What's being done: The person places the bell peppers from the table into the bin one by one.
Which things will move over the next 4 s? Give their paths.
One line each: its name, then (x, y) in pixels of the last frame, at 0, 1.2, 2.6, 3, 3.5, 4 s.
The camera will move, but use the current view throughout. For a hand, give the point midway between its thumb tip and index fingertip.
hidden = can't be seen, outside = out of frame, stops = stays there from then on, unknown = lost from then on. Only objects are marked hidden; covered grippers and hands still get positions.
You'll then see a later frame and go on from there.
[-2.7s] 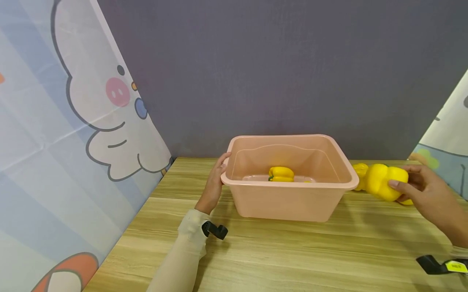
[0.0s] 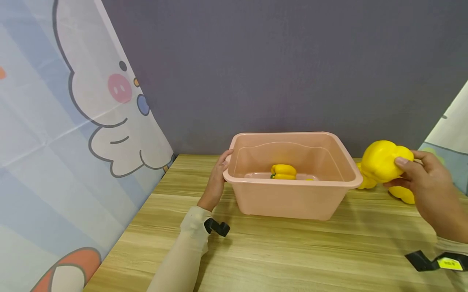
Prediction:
yellow bell pepper: (386, 161) (369, 151) (344, 148) (339, 149) (338, 145) (332, 146)
right hand: (406, 159) (389, 148) (358, 139) (349, 139) (345, 134) (337, 136)

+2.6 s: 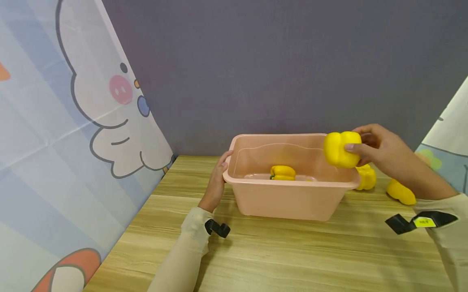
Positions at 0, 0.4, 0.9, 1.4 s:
yellow bell pepper: (342, 149) (337, 150) (336, 146) (331, 147)
right hand: (355, 141) (347, 141) (343, 136) (335, 137)

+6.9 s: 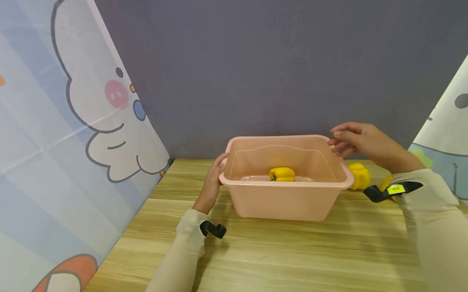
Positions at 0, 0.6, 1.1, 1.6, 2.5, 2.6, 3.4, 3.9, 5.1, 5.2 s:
right hand: (337, 133) (355, 143) (361, 153) (364, 161) (366, 164) (366, 165) (372, 167) (368, 170) (364, 173) (365, 173)

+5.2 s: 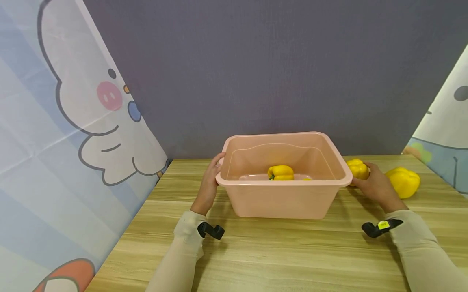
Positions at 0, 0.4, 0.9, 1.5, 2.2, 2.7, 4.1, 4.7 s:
yellow bell pepper: (357, 170) (357, 170) (357, 170) (357, 168) (360, 162) (362, 160) (372, 147) (370, 143)
right hand: (364, 170) (364, 172) (364, 173) (366, 171) (371, 162) (374, 160) (385, 146) (384, 142)

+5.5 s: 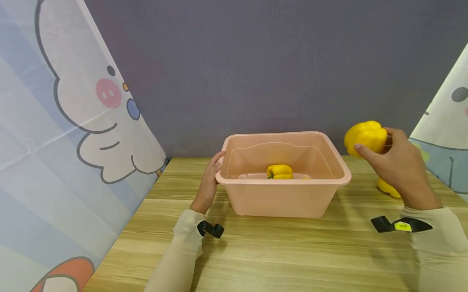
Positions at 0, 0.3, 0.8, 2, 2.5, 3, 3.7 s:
yellow bell pepper: (365, 139) (361, 138) (354, 141) (344, 140) (339, 137) (331, 138) (316, 140)
right hand: (378, 138) (375, 138) (367, 140) (356, 139) (351, 135) (342, 135) (324, 137)

